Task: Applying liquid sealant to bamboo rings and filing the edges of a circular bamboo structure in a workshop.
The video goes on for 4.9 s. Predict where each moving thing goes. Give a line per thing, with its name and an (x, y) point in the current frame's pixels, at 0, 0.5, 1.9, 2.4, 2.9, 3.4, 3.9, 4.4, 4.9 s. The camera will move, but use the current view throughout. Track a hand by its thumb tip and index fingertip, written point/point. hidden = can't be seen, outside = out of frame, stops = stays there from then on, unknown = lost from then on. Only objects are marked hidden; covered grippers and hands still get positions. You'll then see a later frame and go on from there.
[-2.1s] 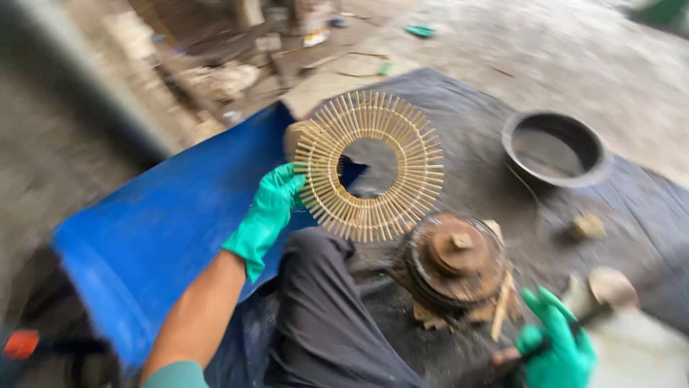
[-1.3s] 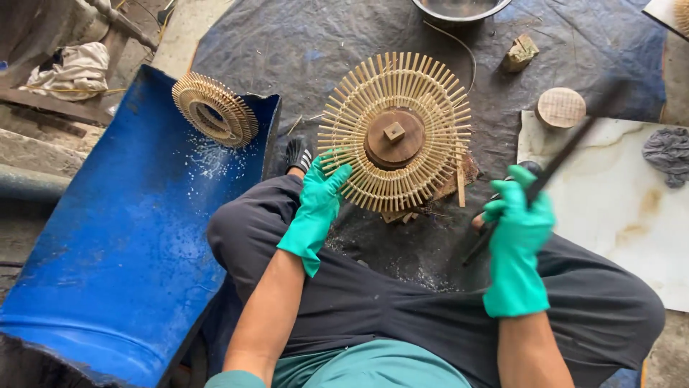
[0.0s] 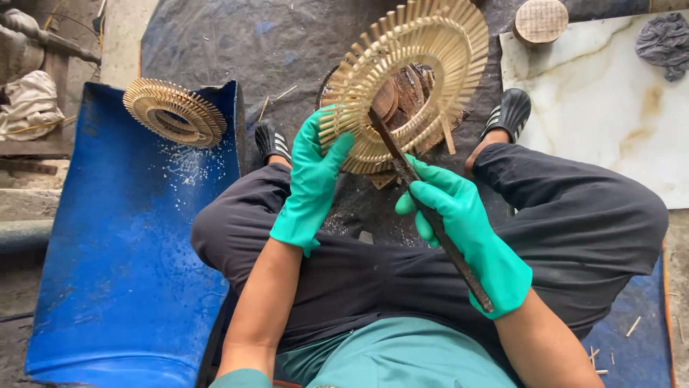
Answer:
spoked woven bamboo ring: (403, 86) (386, 90) (395, 86) (393, 97) (394, 90) (395, 104) (403, 94) (389, 94) (406, 100)
long dark metal file: (430, 210) (449, 237) (437, 219) (443, 208) (448, 230) (438, 216) (435, 223) (432, 230) (440, 219)
left hand: (345, 134)/(340, 113) (338, 137)/(329, 123) (338, 127)/(330, 111) (342, 137)/(333, 119) (339, 132)/(330, 114) (345, 139)/(336, 120) (341, 130)/(333, 113) (337, 136)/(328, 120) (355, 144)/(339, 117)
right hand: (417, 186)/(407, 161) (425, 191)/(415, 162) (426, 198)/(416, 169) (433, 193)/(424, 165) (424, 206)/(414, 174) (426, 199)/(417, 170) (418, 206)/(407, 176) (421, 207)/(410, 177) (426, 202)/(414, 174)

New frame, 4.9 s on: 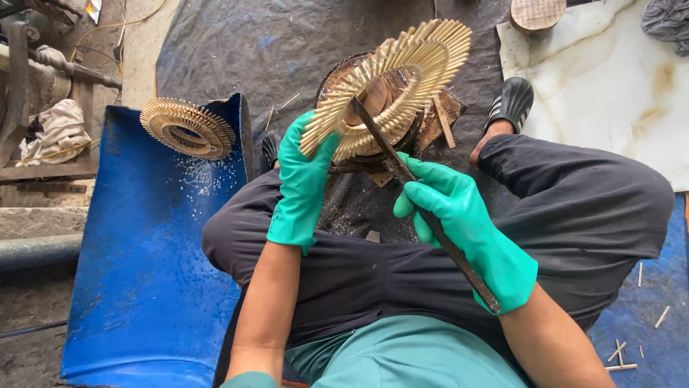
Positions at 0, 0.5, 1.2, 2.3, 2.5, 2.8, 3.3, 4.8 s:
spoked woven bamboo ring: (385, 93) (376, 84) (374, 90) (376, 89) (375, 87) (375, 89) (369, 91) (387, 82)
long dark metal file: (425, 205) (421, 203) (428, 222) (423, 212) (423, 195) (416, 203) (422, 200) (429, 204)
left hand: (340, 139)/(323, 114) (325, 130)/(318, 116) (325, 133)/(316, 117) (326, 135)/(318, 120) (326, 135)/(317, 119) (325, 136)/(315, 119) (325, 139)/(315, 122) (333, 133)/(319, 113)
right hand: (409, 189)/(399, 163) (405, 194)/(398, 166) (402, 198)/(394, 168) (405, 199)/(395, 171) (411, 187)/(406, 159) (401, 200)/(393, 174) (409, 189)/(403, 160) (420, 183)/(401, 162)

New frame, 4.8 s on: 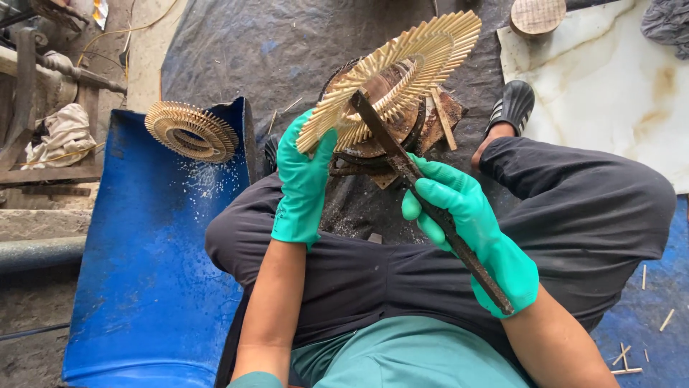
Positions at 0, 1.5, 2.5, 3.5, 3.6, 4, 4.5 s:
spoked woven bamboo ring: (389, 83) (369, 90) (361, 102) (366, 104) (365, 103) stops
long dark metal file: (431, 203) (425, 206) (431, 157) stops
left hand: (335, 133)/(321, 114) (324, 142)/(317, 128) (350, 160)/(356, 140) (325, 125)/(314, 125) (324, 122)/(311, 122) (382, 113)/(358, 73) (381, 120)/(366, 72)
right hand: (421, 182)/(402, 162) (411, 196)/(402, 170) (443, 104)/(444, 107) (405, 89)/(428, 84) (404, 89)/(424, 90) (403, 91)/(424, 91) (402, 94)/(425, 103)

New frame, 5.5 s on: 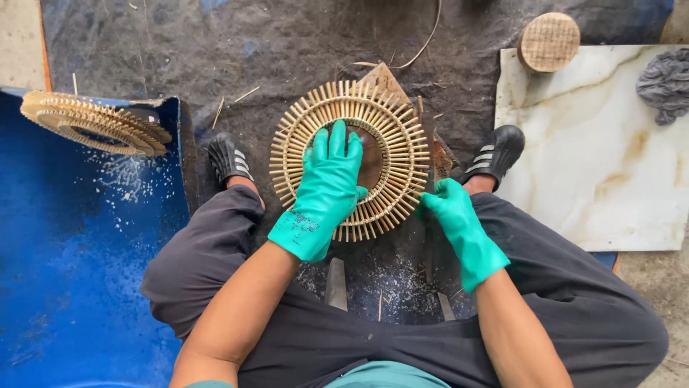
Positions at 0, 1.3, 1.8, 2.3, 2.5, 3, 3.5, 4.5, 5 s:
long dark metal file: (430, 232) (451, 281) (440, 280) (453, 297) (453, 298) (446, 272) (458, 291) (448, 292) (432, 277)
left hand: (365, 195)/(354, 134) (365, 198)/(371, 145) (366, 195)/(353, 139) (358, 195)/(361, 146) (367, 199)/(365, 144) (373, 197)/(352, 142) (366, 200)/(364, 145) (366, 208)/(362, 150) (365, 206)/(348, 153)
right hand: (422, 193)/(428, 192) (449, 254)/(449, 228) (430, 252)/(426, 226) (446, 267)/(442, 241) (445, 265)/(442, 240) (453, 248)/(454, 224) (462, 261)/(463, 237) (450, 258)/(448, 236) (436, 254)/(439, 228)

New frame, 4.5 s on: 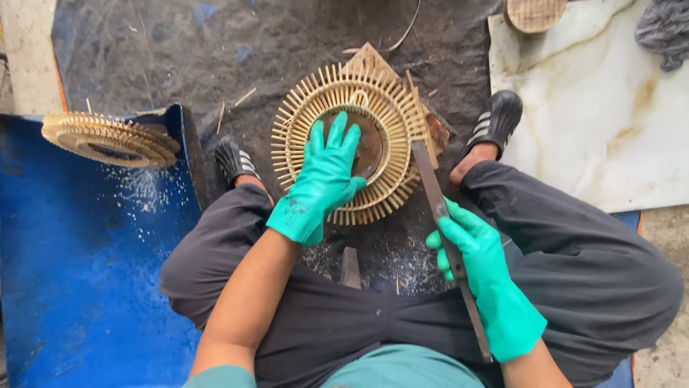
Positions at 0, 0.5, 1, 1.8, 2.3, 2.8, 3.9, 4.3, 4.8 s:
long dark metal file: (452, 251) (433, 238) (432, 251) (451, 243) (440, 208) (527, 226) (521, 245) (548, 214) (480, 227)
left hand: (364, 183)/(353, 125) (363, 181)/(339, 131) (363, 176)/(341, 124) (363, 171)/(335, 116) (359, 169)/(326, 120) (365, 168)/(348, 113) (361, 173)/(356, 122) (357, 178)/(352, 120) (361, 181)/(329, 133)
right hand: (450, 217)/(448, 198) (435, 214)/(436, 191) (419, 225)/(416, 203) (442, 210)/(438, 191) (423, 185)/(422, 167) (434, 193)/(424, 173) (435, 203)/(426, 179) (455, 193)/(452, 173) (470, 197)/(462, 172)

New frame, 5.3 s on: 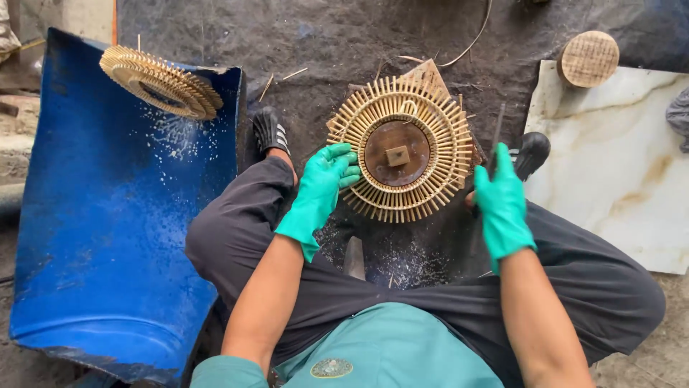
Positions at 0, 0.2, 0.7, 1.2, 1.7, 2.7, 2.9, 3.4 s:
left hand: (348, 160)/(348, 150) (346, 151)/(347, 142) (378, 123)/(364, 120) (332, 144)/(332, 137) (404, 176)/(380, 139) (394, 220)/(409, 194) (403, 214)/(418, 186) (317, 135)/(321, 121)
right hand: (478, 169)/(502, 145) (474, 152)/(463, 147) (426, 141)/(437, 154) (505, 146)/(497, 145) (482, 159)/(482, 169) (464, 160)/(462, 172) (498, 145)/(493, 152) (478, 165)/(468, 149)

